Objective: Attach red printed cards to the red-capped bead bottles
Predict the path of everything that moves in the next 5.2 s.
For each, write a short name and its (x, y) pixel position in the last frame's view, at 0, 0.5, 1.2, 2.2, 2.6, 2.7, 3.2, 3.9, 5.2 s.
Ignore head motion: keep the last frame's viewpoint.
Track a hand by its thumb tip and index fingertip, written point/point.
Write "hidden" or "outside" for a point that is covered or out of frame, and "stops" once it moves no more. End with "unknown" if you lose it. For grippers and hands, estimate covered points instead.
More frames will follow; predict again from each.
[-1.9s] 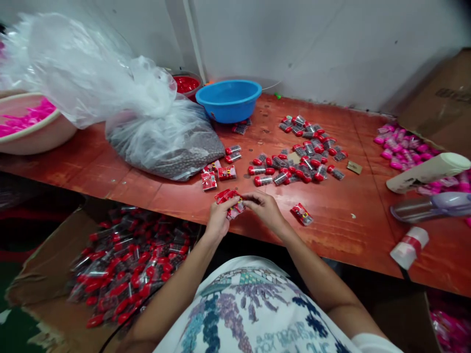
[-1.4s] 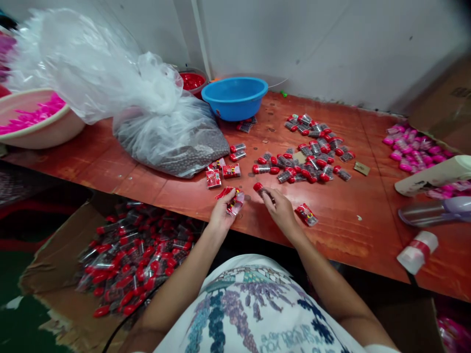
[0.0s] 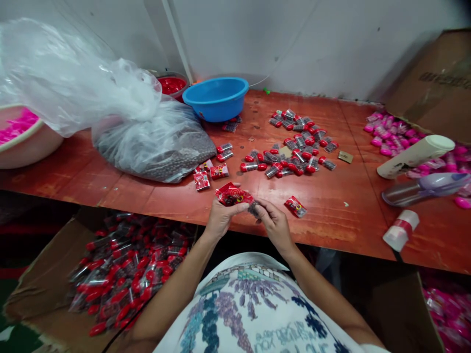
stack of red printed cards: (229, 194) (233, 194) (243, 200) (229, 202) (227, 199) (228, 199) (231, 199) (225, 193) (237, 198)
red-capped bead bottle pack: (252, 207) (254, 208) (257, 200) (311, 198) stops
red-capped bead bottle pack: (273, 171) (273, 171) (273, 171) (270, 169) (255, 189) (254, 192) (254, 196) (250, 202) (255, 204)
left hand: (248, 204)/(240, 188) (252, 204)/(245, 192) (255, 202)/(253, 197) (233, 193)/(231, 192) (227, 190)/(229, 189) (228, 189)/(229, 189) (233, 189)/(231, 189) (244, 195)/(238, 192) (254, 202)/(250, 199)
right hand: (258, 209)/(253, 199) (258, 209)/(255, 198) (269, 208)/(267, 197) (262, 172)/(268, 166) (255, 196)/(251, 189) (254, 201)/(251, 193) (254, 206)/(249, 196) (257, 211)/(249, 204) (257, 212)/(256, 198)

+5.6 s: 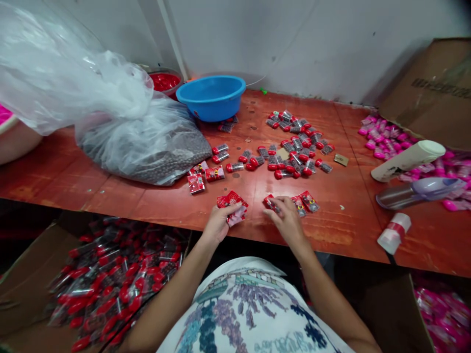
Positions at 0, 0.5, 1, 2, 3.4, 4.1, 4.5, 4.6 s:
stack of red printed cards: (233, 206) (211, 202) (217, 201) (223, 197) (232, 198) (236, 201) (241, 203) (243, 204)
red-capped bead bottle pack: (235, 167) (231, 168) (244, 188) (247, 206) (255, 210) (256, 209) (262, 211) (260, 210)
left hand: (243, 205)/(239, 202) (217, 195)/(215, 194) (220, 191)/(219, 190) (236, 192)/(232, 191) (252, 205)/(247, 205) (254, 207)/(251, 204) (261, 211)/(257, 208) (262, 214)/(258, 210)
right hand: (265, 212)/(265, 200) (233, 175)/(227, 169) (247, 193)/(246, 184) (256, 211)/(251, 201) (258, 216)/(254, 206) (262, 214)/(259, 199) stops

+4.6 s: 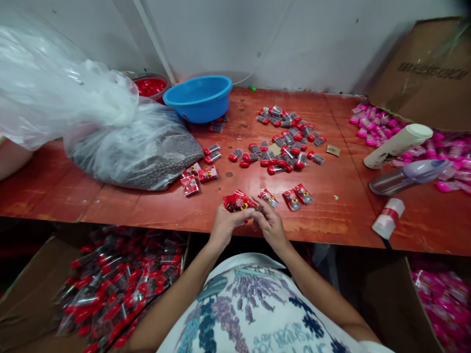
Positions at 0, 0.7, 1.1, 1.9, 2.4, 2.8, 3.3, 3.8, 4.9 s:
stack of red printed cards: (234, 202) (241, 208) (223, 206) (218, 201) (219, 199) (219, 196) (222, 195) (226, 194) (237, 205)
red-capped bead bottle pack: (252, 207) (280, 197) stops
red-capped bead bottle pack: hidden hidden hidden (241, 195) (242, 200) (243, 203) (244, 203) (248, 205) (258, 197)
left hand: (253, 211)/(249, 207) (251, 207)/(247, 203) (230, 198)/(227, 195) (222, 189)/(220, 188) (228, 190)/(225, 191) (237, 198)/(232, 195) (240, 201)/(235, 199) (243, 201)/(236, 202) (247, 202)/(245, 202)
right hand: (254, 213)/(252, 199) (260, 206)/(260, 195) (248, 183)/(239, 179) (241, 200)/(237, 190) (247, 203)/(242, 194) (247, 208)/(241, 197) (250, 208)/(246, 198) (253, 210)/(249, 198) (265, 205)/(264, 197)

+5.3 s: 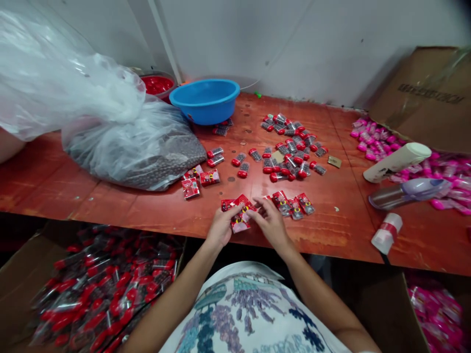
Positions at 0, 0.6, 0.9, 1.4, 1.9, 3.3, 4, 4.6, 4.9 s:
stack of red printed cards: (238, 212) (211, 208) (213, 209) (224, 211) (227, 213) (232, 209) (231, 206) (235, 203) (234, 202)
red-capped bead bottle pack: (243, 171) (240, 178) (241, 191) (251, 206) (255, 208) (256, 215) (252, 216) (256, 216) (256, 217)
left hand: (244, 206)/(241, 204) (218, 200)/(217, 200) (218, 199)/(218, 200) (231, 199)/(230, 200) (235, 201)/(233, 202) (252, 214)/(243, 196) (246, 207)/(240, 212) (249, 209)/(244, 212) (251, 211)/(244, 212)
right hand: (255, 210)/(255, 199) (241, 177)/(235, 175) (243, 196)/(239, 190) (253, 213)/(251, 201) (256, 215)/(255, 202) (256, 221)/(253, 208) (252, 225)/(249, 211) (253, 223)/(255, 208) (253, 223)/(253, 208)

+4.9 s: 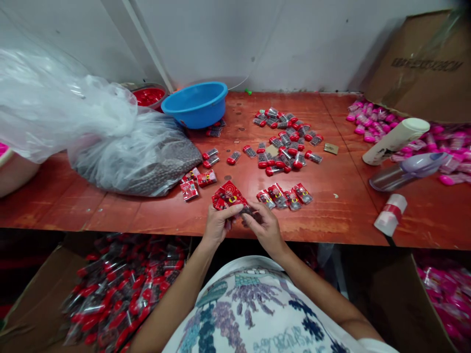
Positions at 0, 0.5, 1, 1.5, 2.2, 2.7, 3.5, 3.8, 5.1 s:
stack of red printed cards: (225, 198) (233, 198) (228, 198) (232, 197) (230, 202) (232, 205) (228, 209) (228, 207) (232, 211)
red-capped bead bottle pack: (248, 211) (253, 210) (250, 211) (254, 206) (257, 206) (254, 203) (258, 203) (254, 204) (252, 207)
left hand: (242, 205)/(236, 207) (249, 209)/(242, 210) (247, 207)/(243, 199) (246, 199)/(244, 203) (245, 198)/(239, 203) (246, 201)/(243, 206) (239, 197)/(238, 200) (242, 200)/(238, 210) (246, 205)/(240, 219)
right hand: (246, 217)/(245, 202) (248, 218)/(250, 201) (248, 218)/(246, 206) (249, 215)/(252, 198) (254, 213)/(257, 195) (253, 215)/(254, 197) (254, 212)/(260, 195) (253, 214)/(256, 198) (250, 216)/(251, 204)

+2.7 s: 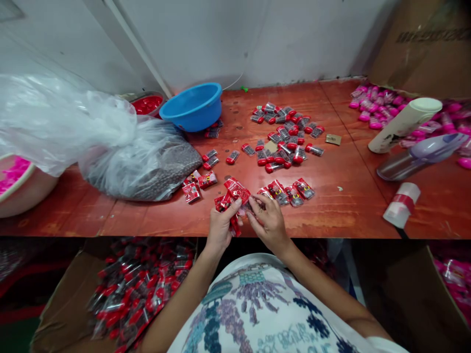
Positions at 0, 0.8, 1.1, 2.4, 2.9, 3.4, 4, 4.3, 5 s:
red-capped bead bottle pack: (251, 202) (255, 201) (251, 203) (250, 206) (247, 215) (245, 215) (251, 211) (250, 211) (254, 212)
left hand: (242, 201)/(240, 206) (235, 197)/(235, 200) (238, 200)/(236, 209) (243, 205)/(238, 218) (237, 207)/(235, 206) (240, 209)/(235, 201) (244, 208)/(244, 207) (236, 198)/(233, 209) (243, 203)/(243, 210)
right hand: (251, 214)/(249, 197) (252, 211)/(257, 193) (251, 213)/(254, 196) (248, 215)/(249, 203) (252, 208)/(237, 221) (244, 222)/(238, 216) (252, 216)/(246, 220) (253, 216)/(246, 211) (254, 219)/(254, 202)

